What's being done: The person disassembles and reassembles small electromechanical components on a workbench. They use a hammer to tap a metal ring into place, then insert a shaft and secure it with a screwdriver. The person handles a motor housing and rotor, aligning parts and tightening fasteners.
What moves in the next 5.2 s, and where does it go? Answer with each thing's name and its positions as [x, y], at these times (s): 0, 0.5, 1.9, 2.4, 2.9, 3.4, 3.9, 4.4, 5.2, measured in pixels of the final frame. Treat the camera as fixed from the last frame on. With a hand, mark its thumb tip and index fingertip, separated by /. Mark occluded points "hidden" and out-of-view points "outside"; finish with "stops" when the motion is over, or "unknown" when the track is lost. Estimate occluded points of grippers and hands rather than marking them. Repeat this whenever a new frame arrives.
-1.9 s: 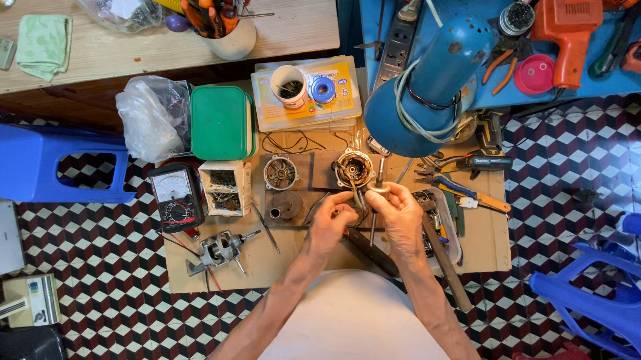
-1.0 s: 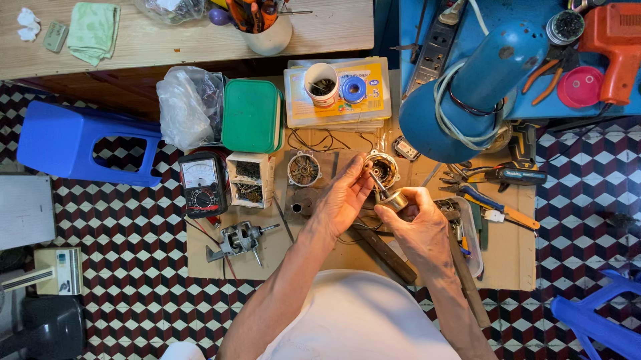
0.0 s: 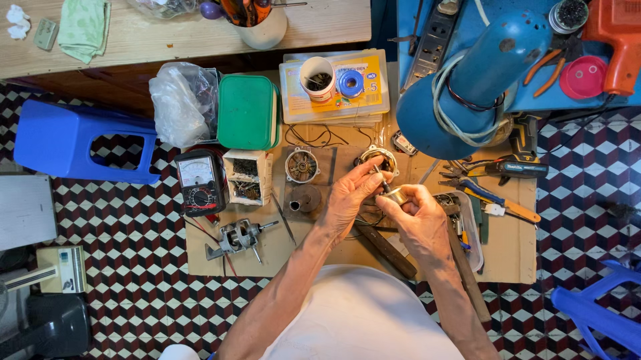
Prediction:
metal rotor with shaft: [395, 197] [392, 195] [410, 212] [454, 204] [445, 205] [420, 209] [393, 224] [373, 231] [392, 239]
left hand: [377, 178]/[381, 159] [380, 188]/[384, 164] [336, 148]/[343, 147] [359, 181]/[366, 175] [354, 181]/[362, 175] [358, 178]/[367, 177] [354, 173]/[368, 171] [340, 166]/[359, 168] [372, 193]/[389, 181]
right hand: [382, 202]/[393, 195] [391, 203]/[388, 189] [405, 217]/[408, 201] [459, 209]/[461, 194] [446, 211]/[452, 195] [423, 216]/[433, 205] [407, 219]/[396, 224] [391, 225]/[362, 230] [407, 238]/[382, 223]

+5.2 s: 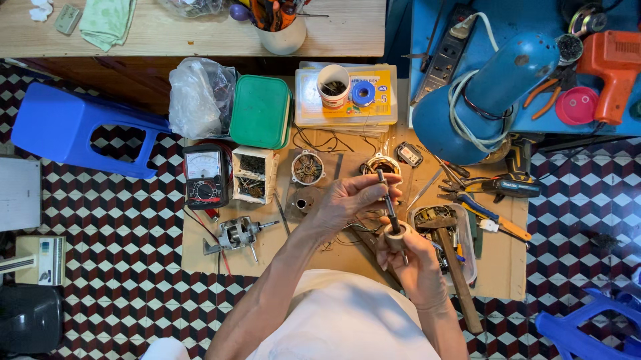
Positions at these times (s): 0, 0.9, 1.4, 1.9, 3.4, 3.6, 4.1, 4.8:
metal rotor with shaft: [397, 235] [377, 244] [391, 242] [400, 240] [402, 250] [401, 250] [402, 237] [410, 255]
left hand: [381, 188]/[397, 179] [366, 165]/[380, 180] [378, 178]/[396, 200] [384, 197]/[413, 196] [377, 199]/[403, 203] [380, 199]/[406, 204] [383, 193]/[394, 200] [387, 208]/[411, 214]
right hand: [411, 236]/[385, 223] [393, 229]/[365, 238] [400, 235]/[385, 243] [424, 221]/[379, 234] [418, 231]/[395, 241] [420, 230]/[382, 251] [380, 236]/[414, 229] [427, 231]/[390, 245]

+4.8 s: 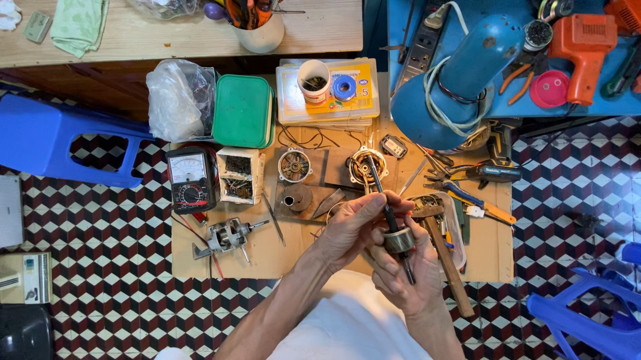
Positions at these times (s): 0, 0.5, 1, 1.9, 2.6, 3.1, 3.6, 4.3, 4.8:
metal rotor with shaft: [399, 240] [394, 236] [391, 236] [391, 236] [399, 247] [402, 261] [436, 260] [417, 263] [421, 270]
small metal bushing ring: hidden hidden hidden hidden hidden hidden [331, 184] [347, 179] [353, 179]
left hand: [373, 197]/[397, 201] [370, 193]/[390, 198] [375, 196]/[392, 201] [381, 205]/[401, 213] [376, 203]/[389, 203] [374, 199]/[390, 202] [323, 176]/[336, 172] [336, 179]/[343, 179] [342, 179]/[351, 174]
right hand: [413, 216]/[379, 232] [388, 231]/[382, 228] [382, 227]/[392, 222] [396, 227]/[386, 230] [377, 248]/[403, 232] [411, 246]/[381, 259] [437, 253]/[426, 258] [416, 256]/[409, 260] [420, 263]/[412, 268]

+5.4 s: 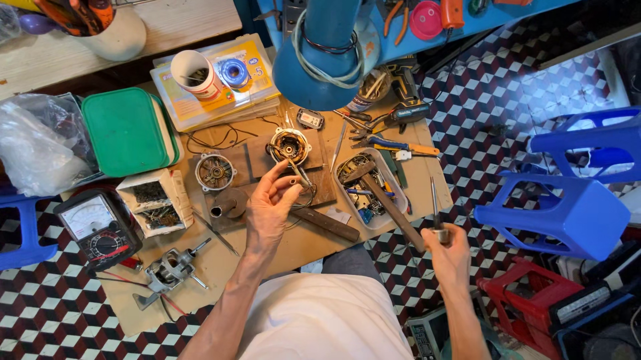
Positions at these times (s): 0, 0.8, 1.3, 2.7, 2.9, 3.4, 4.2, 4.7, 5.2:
metal rotor with shaft: [441, 234] [402, 180] stops
small metal bushing ring: [298, 181] [299, 171] [304, 172] [261, 168] stops
motor housing with copper windings and wires: [289, 147] [289, 147] [289, 147] [289, 147] [289, 147] [282, 157] [292, 169] [282, 199] [231, 264]
left hand: [298, 187]/[287, 161] [307, 176]/[267, 155] [310, 176]/[276, 152] [265, 168]/[253, 160] [282, 169]/[273, 173] [266, 182]/[263, 182] [263, 176]/[276, 171] [263, 208]/[288, 194] [200, 286]/[240, 253]
right hand: [424, 231]/[442, 225] [394, 186]/[403, 172] [395, 184]/[392, 169] [328, 193]/[334, 173] [317, 164]/[321, 150] [273, 178]/[288, 135] [285, 173]/[298, 151] [272, 218]/[280, 174] [222, 169]/[232, 159]

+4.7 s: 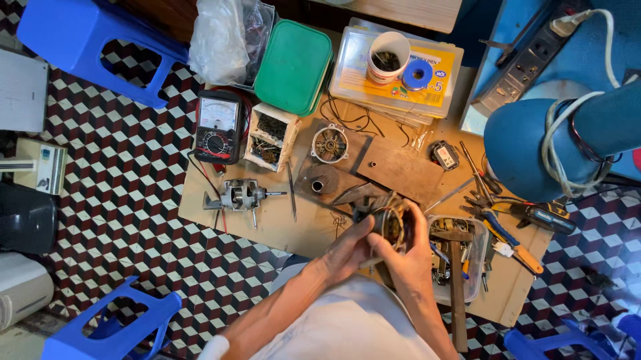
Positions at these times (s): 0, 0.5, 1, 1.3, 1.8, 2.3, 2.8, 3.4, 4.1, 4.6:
motor housing with copper windings and wires: [386, 222] [305, 241] [303, 223] [350, 200] [392, 198] [363, 203] [375, 214] [400, 206] [408, 211] [404, 212]
round metal motor end cover: [330, 144] [328, 150] [355, 142] [454, 227] [398, 271] [462, 254] [489, 242] [447, 225] [439, 224] [436, 226]
left hand: [368, 220]/[390, 219] [272, 244]/[315, 236] [258, 220]/[316, 207] [310, 197]/[360, 192] [404, 228]/[393, 198] [384, 222]/[372, 206] [359, 194]/[385, 209] [396, 204]/[406, 204] [406, 209]/[416, 202] [406, 219]/[409, 208]
right hand: [372, 238]/[405, 202] [345, 146]/[358, 142] [370, 153]/[376, 147] [448, 245]/[457, 228] [420, 263]/[403, 237] [471, 243]/[444, 229] [530, 264]/[505, 230] [467, 240]/[465, 237] [428, 243]/[461, 209] [437, 241]/[448, 214]

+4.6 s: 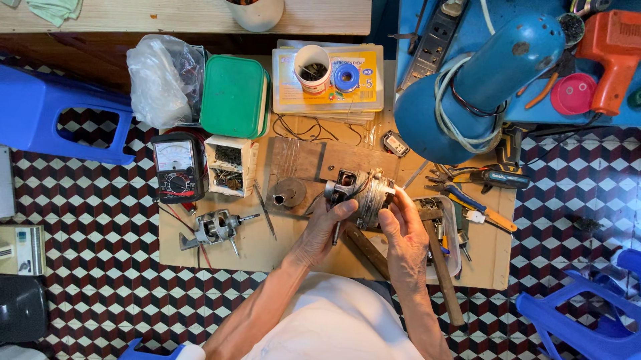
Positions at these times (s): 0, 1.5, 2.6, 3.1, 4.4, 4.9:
motor housing with copper windings and wires: [356, 197] [360, 209] [367, 174] stops
claw hammer with long wooden handle: [440, 262] [440, 262] [440, 262] [440, 262] [431, 250] [441, 271]
left hand: [351, 203]/[358, 192] [377, 243]/[350, 185] [371, 192]/[363, 154] [373, 195]/[362, 156] [305, 238]/[302, 235] [348, 217]/[355, 196]
right hand: [384, 215]/[394, 187] [402, 221]/[379, 198] [476, 197]/[466, 195] [452, 215]/[446, 212] [431, 257]/[444, 249] [435, 282]/[445, 278]

